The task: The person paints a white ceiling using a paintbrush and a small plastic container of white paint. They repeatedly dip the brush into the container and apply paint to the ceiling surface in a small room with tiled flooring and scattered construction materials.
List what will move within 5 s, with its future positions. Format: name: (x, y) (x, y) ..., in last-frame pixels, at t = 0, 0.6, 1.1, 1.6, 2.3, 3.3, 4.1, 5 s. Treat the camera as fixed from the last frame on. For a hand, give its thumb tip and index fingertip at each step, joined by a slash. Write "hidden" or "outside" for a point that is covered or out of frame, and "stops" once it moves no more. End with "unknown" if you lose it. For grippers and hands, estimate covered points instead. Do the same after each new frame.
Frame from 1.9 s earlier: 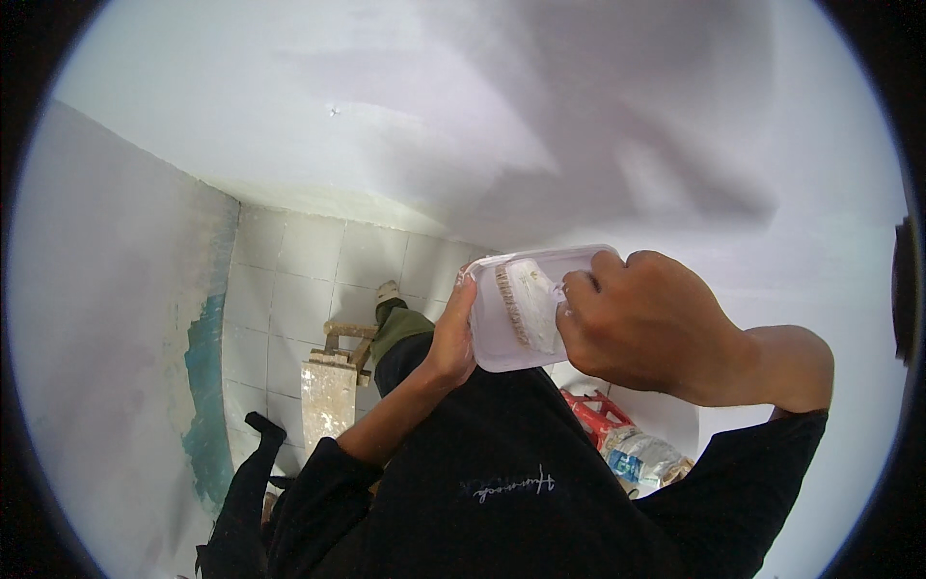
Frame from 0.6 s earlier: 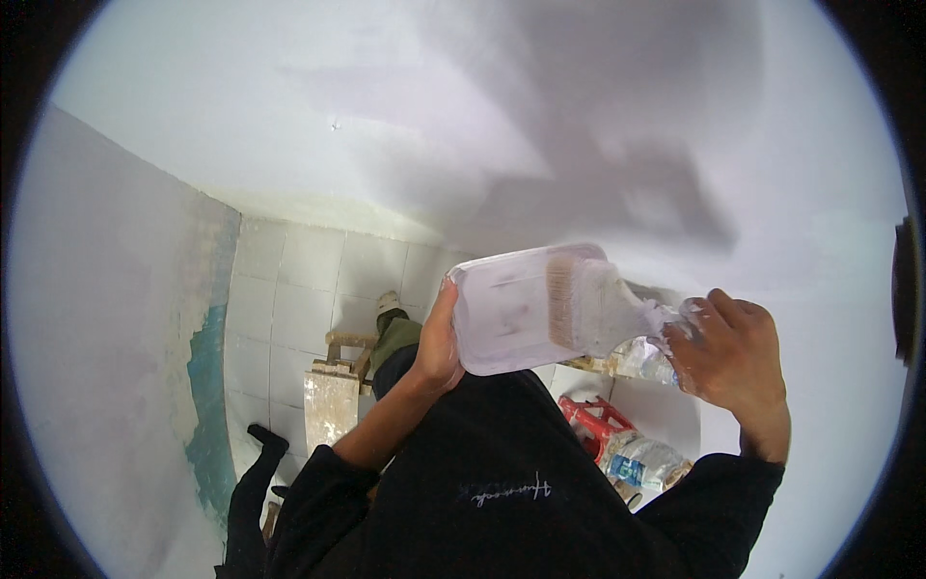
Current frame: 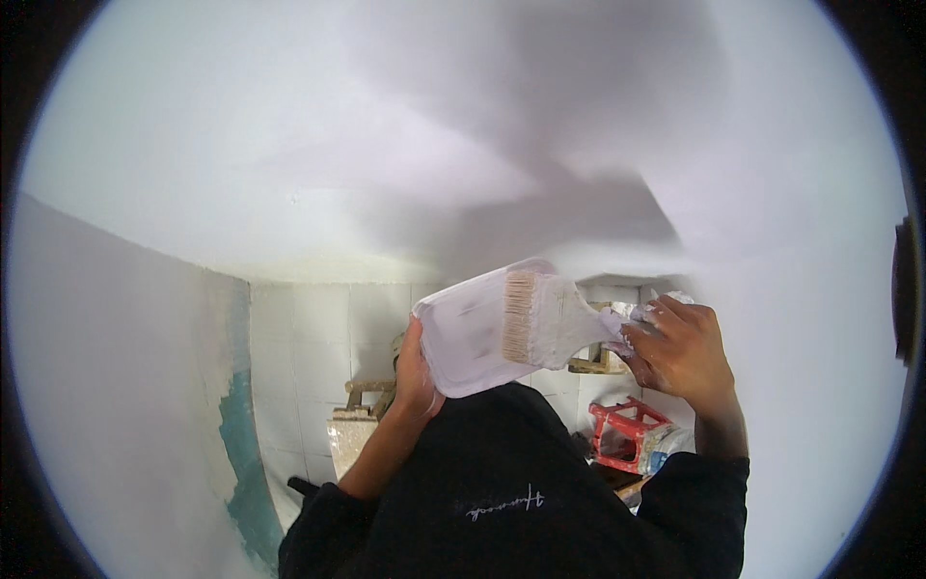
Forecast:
small plastic paint container: (488, 329) (488, 337) (506, 333) (498, 338) (491, 336) (489, 333) hidden (482, 334)
wide paintbrush: (564, 323) (568, 329) (730, 258) (704, 221) (737, 186) (800, 154) (795, 181) (603, 258)
left hand: (416, 314)/(446, 299) (424, 321)/(463, 302) (442, 329)/(467, 304) (434, 325)/(468, 307) (425, 329)/(458, 305) (426, 323)/(460, 301) unknown
right hand: (633, 354)/(633, 331) (604, 370)/(623, 353) (719, 319)/(740, 310) (691, 266)/(700, 261) (718, 233)/(729, 231) (775, 208)/(788, 198) (797, 225)/(800, 222) (597, 280)/(600, 279)

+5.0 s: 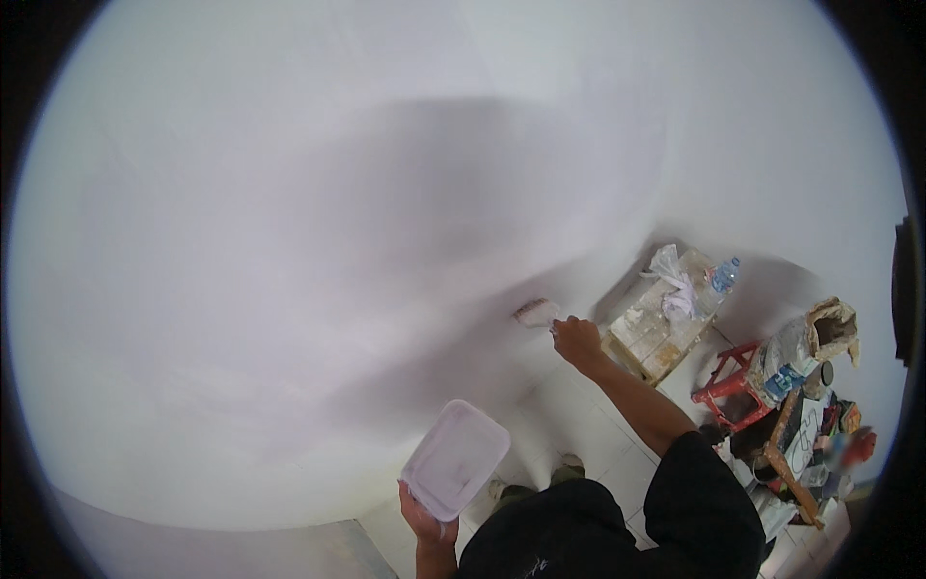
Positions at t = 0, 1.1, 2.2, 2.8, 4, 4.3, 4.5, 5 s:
wide paintbrush: (543, 314) (507, 245) (630, 98) (592, 124) (526, 150) (542, 125) (491, 178) (535, 122)
right hand: (553, 333)/(557, 328) (546, 280)/(546, 266) (631, 137)/(634, 134) (622, 131)/(618, 139) (569, 169)/(566, 173) (574, 165)/(575, 157) (548, 190)/(546, 197) (570, 164)/(568, 156)

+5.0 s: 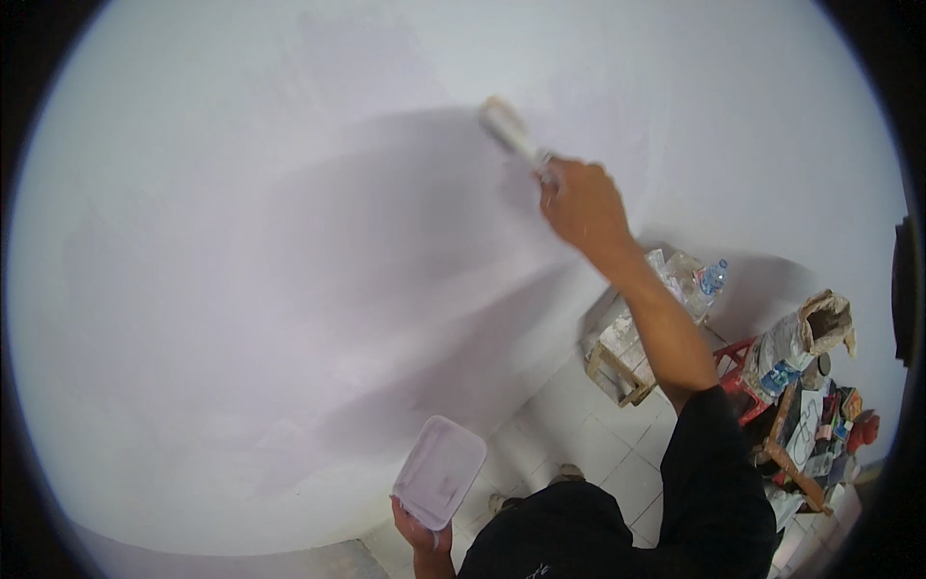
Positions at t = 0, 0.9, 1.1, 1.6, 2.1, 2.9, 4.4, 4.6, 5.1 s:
small plastic paint container: (440, 472) (441, 467) (437, 476) (439, 468) (442, 467) (449, 466) (442, 465) (444, 465) (459, 463)
wide paintbrush: (515, 135) (512, 166) (612, 115) (539, 150) (469, 171) (351, 290) (580, 103) (458, 141) (588, 95)
right hand: (550, 173)/(548, 166) (557, 174)/(556, 175) (612, 141)/(618, 139) (582, 161)/(585, 166) (525, 197)/(522, 192) (424, 319)/(424, 308) (595, 132)/(598, 126) (507, 190)/(504, 176) (601, 121)/(599, 113)

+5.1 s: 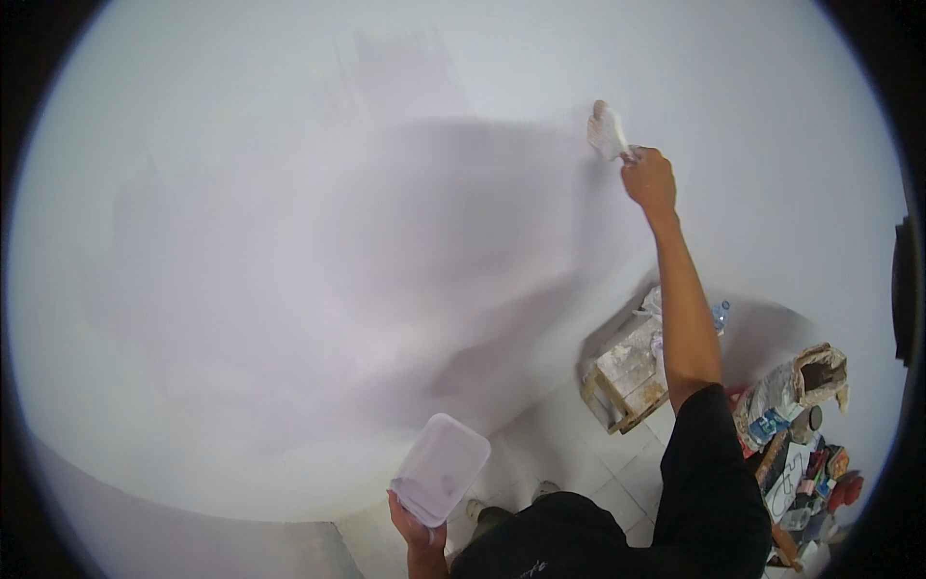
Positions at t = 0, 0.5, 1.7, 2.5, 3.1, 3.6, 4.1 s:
small plastic paint container: (445, 461) (460, 460) (435, 476) (424, 467) (424, 468) (430, 465) (434, 466)
wide paintbrush: (611, 135) (378, 252) (483, 311) (466, 302) (455, 303) (491, 364) (460, 307)
right hand: (620, 161)/(619, 153) (441, 263)/(434, 244) (503, 338)/(503, 347) (486, 337)/(487, 349) (478, 342)/(479, 358) (505, 381)/(506, 395) (478, 341)/(480, 361)

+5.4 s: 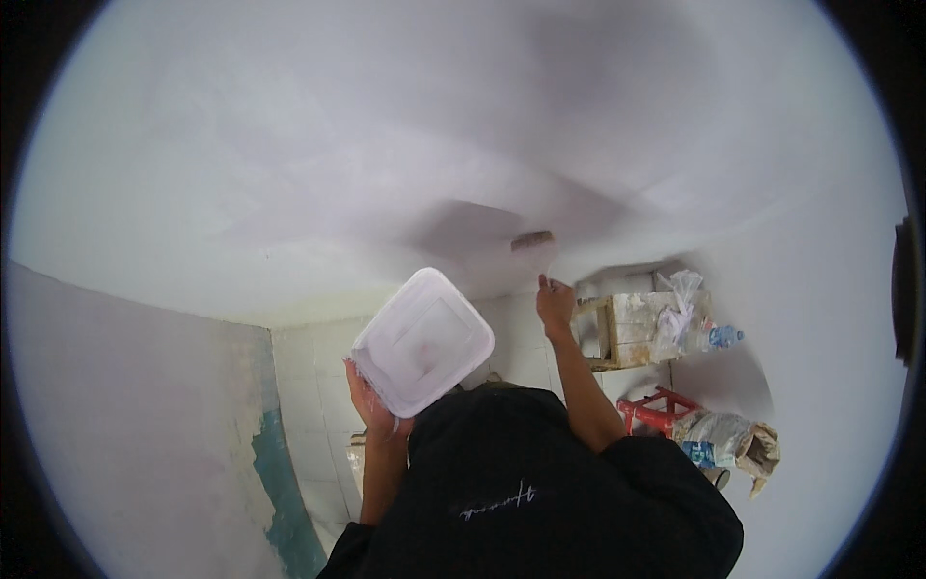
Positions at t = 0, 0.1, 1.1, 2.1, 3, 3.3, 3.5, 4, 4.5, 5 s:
small plastic paint container: (422, 342) (420, 342) (419, 340) (430, 346) (418, 350) (425, 349) (425, 355) (457, 352) (468, 354) (470, 352)
wide paintbrush: (537, 255) (544, 240) (602, 158) (559, 198) (616, 203) (665, 209) (716, 234) (686, 210) (493, 332) (447, 359)
left hand: (351, 359)/(375, 331) (351, 359)/(374, 331) (348, 355)/(377, 324) (361, 356)/(387, 327) (350, 366)/(377, 336) (355, 360)/(383, 332) (358, 362)/(383, 336) (376, 361)/(410, 334) (386, 353)/(429, 328) (388, 350)/(438, 323)
right hand: (541, 276)/(541, 283) (548, 263)/(545, 275) (604, 216)/(593, 233) (570, 245)/(577, 242) (614, 243)/(620, 242) (678, 238)/(682, 235) (708, 247)/(709, 252) (685, 263)/(684, 254) (575, 352)/(556, 317) (506, 354)/(498, 335)

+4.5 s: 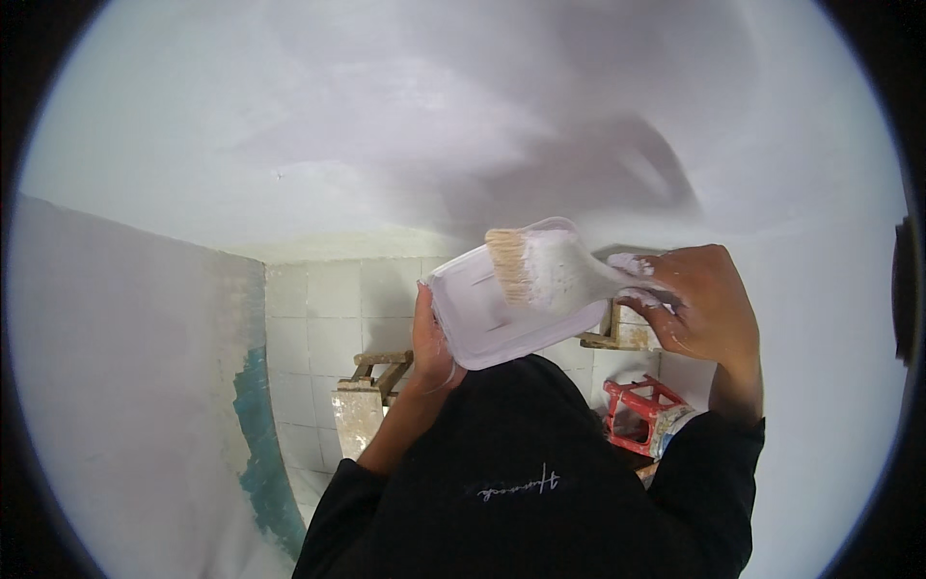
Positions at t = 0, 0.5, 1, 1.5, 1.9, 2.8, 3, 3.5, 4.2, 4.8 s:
small plastic paint container: (509, 297) (514, 295) (502, 303) (498, 301) (495, 303) (510, 293) (514, 291) (515, 293) (510, 291) (468, 294)
wide paintbrush: (557, 272) (510, 291) (478, 294) (464, 301) (467, 301) (501, 293) (504, 295) (509, 298) (526, 288) (564, 258)
right hand: (634, 305)/(624, 266) (575, 293)/(570, 272) (547, 309)/(536, 285) (531, 323)/(532, 296) (530, 319)/(530, 300) (587, 313)/(584, 295) (588, 313)/(589, 297) (605, 315)/(612, 304) (605, 326)/(593, 295) (615, 303)/(629, 285)

